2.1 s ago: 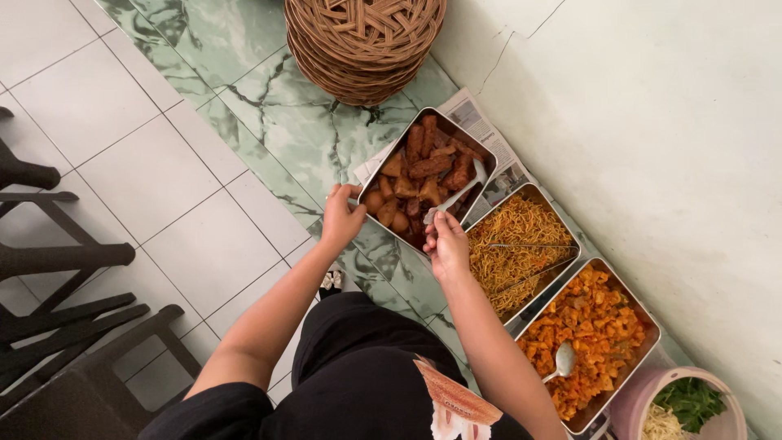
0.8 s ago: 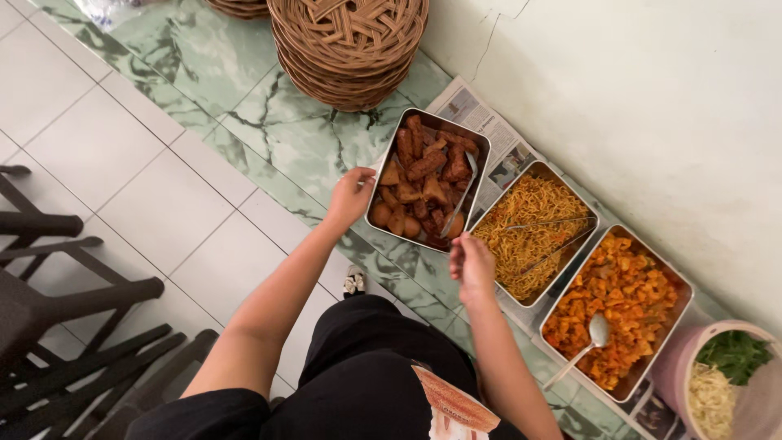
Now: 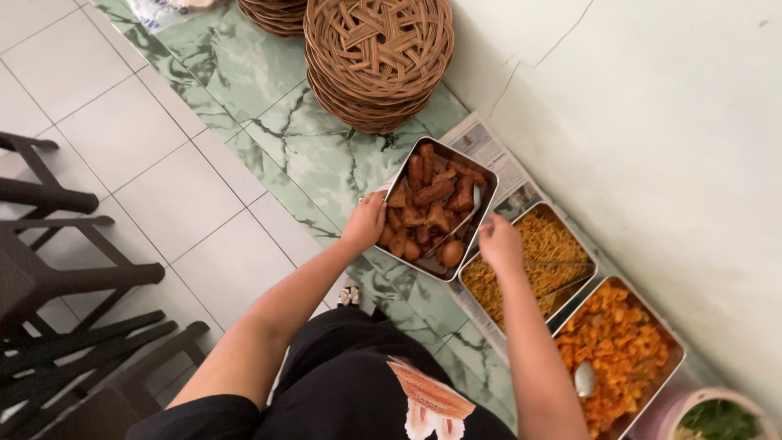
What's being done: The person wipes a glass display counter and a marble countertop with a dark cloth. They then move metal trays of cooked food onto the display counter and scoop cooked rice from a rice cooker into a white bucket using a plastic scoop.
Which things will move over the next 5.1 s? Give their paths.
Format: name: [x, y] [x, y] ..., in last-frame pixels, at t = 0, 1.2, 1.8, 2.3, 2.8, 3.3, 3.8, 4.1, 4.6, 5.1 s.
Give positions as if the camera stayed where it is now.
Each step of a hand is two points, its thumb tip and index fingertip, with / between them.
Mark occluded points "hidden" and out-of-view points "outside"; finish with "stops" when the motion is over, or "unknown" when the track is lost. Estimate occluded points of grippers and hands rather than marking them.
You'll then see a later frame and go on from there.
metal tray of braised tofu, tempeh and eggs: [435, 208] [436, 226] [446, 242] [426, 230] [426, 223] [432, 218] [432, 216] [430, 221] [429, 226] [408, 244]
metal serving spoon: [457, 227] [464, 255] [473, 280] [463, 288] [467, 296] [471, 321] stops
left hand: [383, 204]/[386, 194] [434, 282]/[427, 274] [427, 285]/[425, 269] [420, 277]/[418, 278] [420, 284]/[413, 282] [394, 247]/[392, 241] [379, 215]/[378, 208] [380, 211]/[380, 207] [381, 217]/[374, 221] [360, 245]/[355, 251]
right hand: [483, 225]/[488, 215] [486, 244]/[489, 229] [487, 265]/[487, 256] [475, 250]/[473, 241] [477, 246]/[474, 237] [474, 247]/[473, 246] [473, 251]/[475, 245] [472, 250]/[473, 246] [467, 248]/[473, 250] [456, 258]/[461, 255]

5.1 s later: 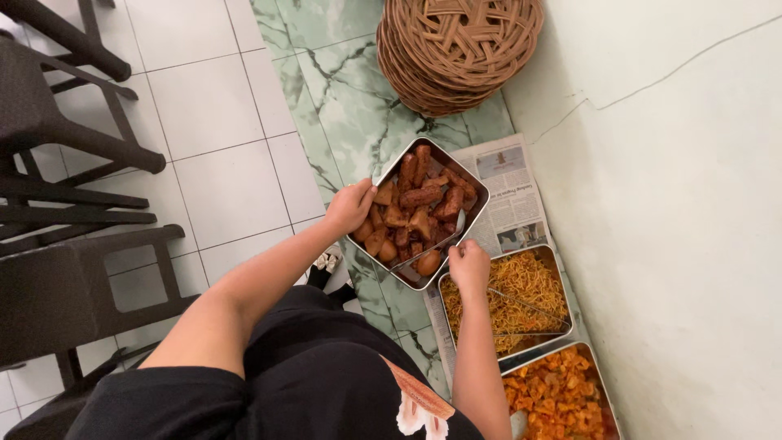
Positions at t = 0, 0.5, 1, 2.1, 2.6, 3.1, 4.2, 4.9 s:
metal tray of braised tofu, tempeh and eggs: [417, 213] [373, 214] [352, 211] [253, 110] outside outside outside outside
left hand: [374, 189]/[367, 194] [323, 193]/[315, 201] [300, 191]/[291, 201] [175, 77]/[173, 92] outside outside outside outside
right hand: [453, 247]/[458, 248] [417, 242]/[420, 243] [399, 238]/[403, 244] [318, 128]/[326, 133] [238, 13]/[249, 26] outside outside outside

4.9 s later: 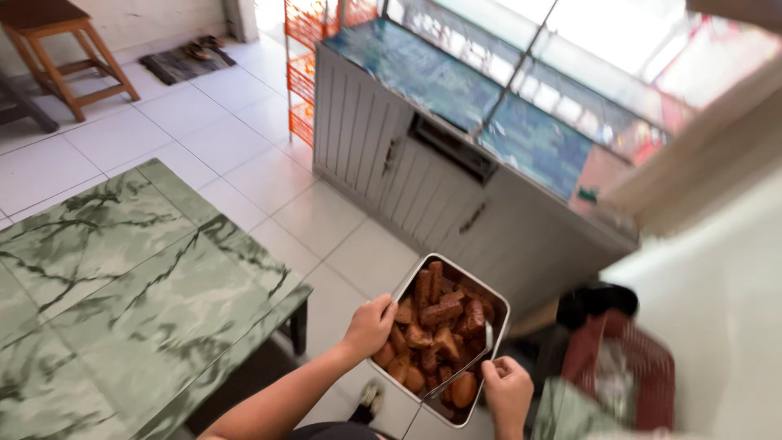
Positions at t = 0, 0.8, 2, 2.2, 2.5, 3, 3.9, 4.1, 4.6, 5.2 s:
metal tray of braised tofu, tempeh and eggs: [437, 339] [405, 121] outside outside outside outside outside outside outside outside
metal serving spoon: [462, 370] [462, 370] [462, 370] [462, 370] [462, 370] [462, 370] [462, 370] [462, 370] outside outside
left hand: [396, 301]/[389, 309] [369, 110]/[363, 121] outside outside outside outside outside stops
right hand: [488, 360]/[489, 367] [443, 123]/[446, 127] outside outside outside outside outside outside outside outside

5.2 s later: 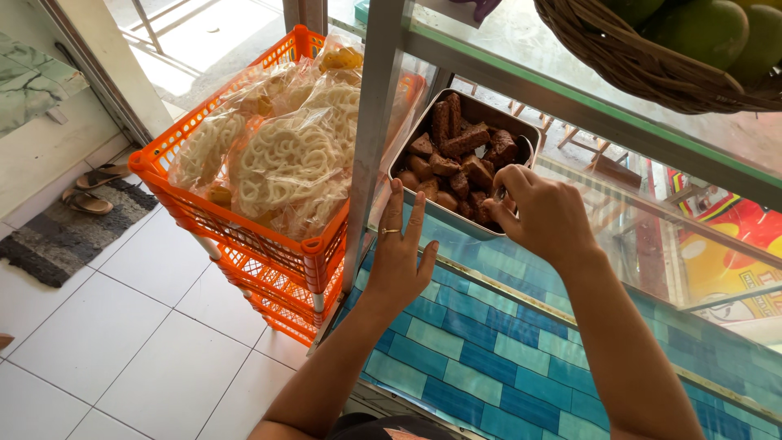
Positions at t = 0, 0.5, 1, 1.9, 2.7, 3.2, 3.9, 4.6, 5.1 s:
metal tray of braised tofu, tempeh and eggs: [464, 163] [468, 158] [471, 157] [480, 163] hidden hidden hidden hidden hidden
left hand: [435, 243]/[420, 192] [436, 211]/[430, 189] [445, 211]/[422, 189] [440, 218]/[429, 199] [436, 250]/[434, 246] outside outside unknown
right hand: [488, 203]/[501, 189] [483, 206]/[491, 187] [485, 226]/[490, 198] [500, 240]/[523, 201] [568, 341]/[595, 319] outside outside unknown

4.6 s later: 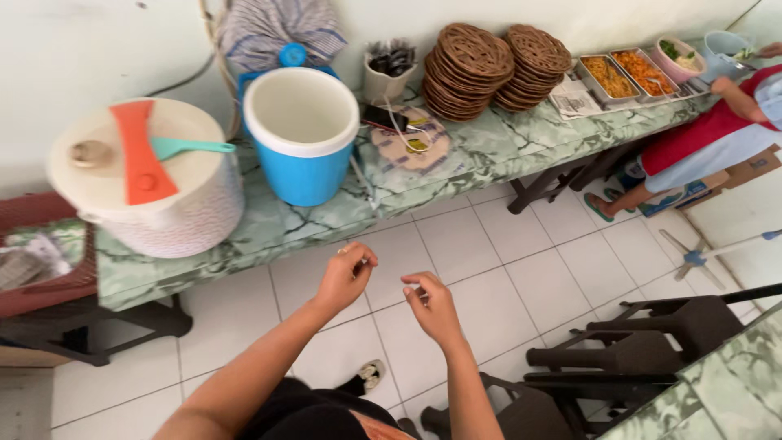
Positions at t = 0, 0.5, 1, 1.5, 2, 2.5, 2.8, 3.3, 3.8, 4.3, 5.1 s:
metal tray of fried noodles: [607, 78] [607, 78] [607, 78] [607, 78] [607, 78] [607, 78] [607, 78] [570, 63] [571, 69] [563, 87] [564, 88]
left hand: [368, 266]/[372, 264] [496, 211]/[503, 211] [572, 151]/[575, 148] [587, 114]/[585, 113] [586, 100]/[582, 98] [599, 85]/[595, 84] [593, 90]/[587, 91] [591, 87]/[579, 94] [579, 92]/[567, 106] [553, 115]/[543, 123] [566, 115]/[552, 121]
right hand: [406, 290]/[404, 282] [520, 228]/[515, 223] [593, 162]/[587, 159] [609, 121]/[599, 116] [603, 94]/[595, 94] [595, 62]/[593, 63] [571, 36]/[566, 36] [548, 38]/[542, 40] [550, 45]/[543, 47] [558, 67]/[548, 67] [558, 71]/[551, 70]

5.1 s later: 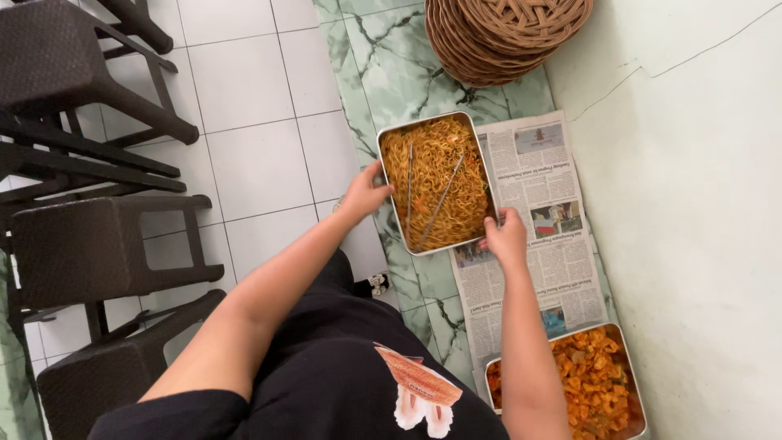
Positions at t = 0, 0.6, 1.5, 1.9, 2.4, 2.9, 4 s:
metal tray of fried noodles: [437, 182] [425, 186] [344, 40] outside outside outside outside
left hand: [391, 188]/[386, 158] [381, 195]/[381, 173] [303, 54]/[310, 34] outside outside outside outside
right hand: [487, 216]/[494, 213] [469, 210]/[469, 217] [417, 96]/[409, 107] outside outside outside outside

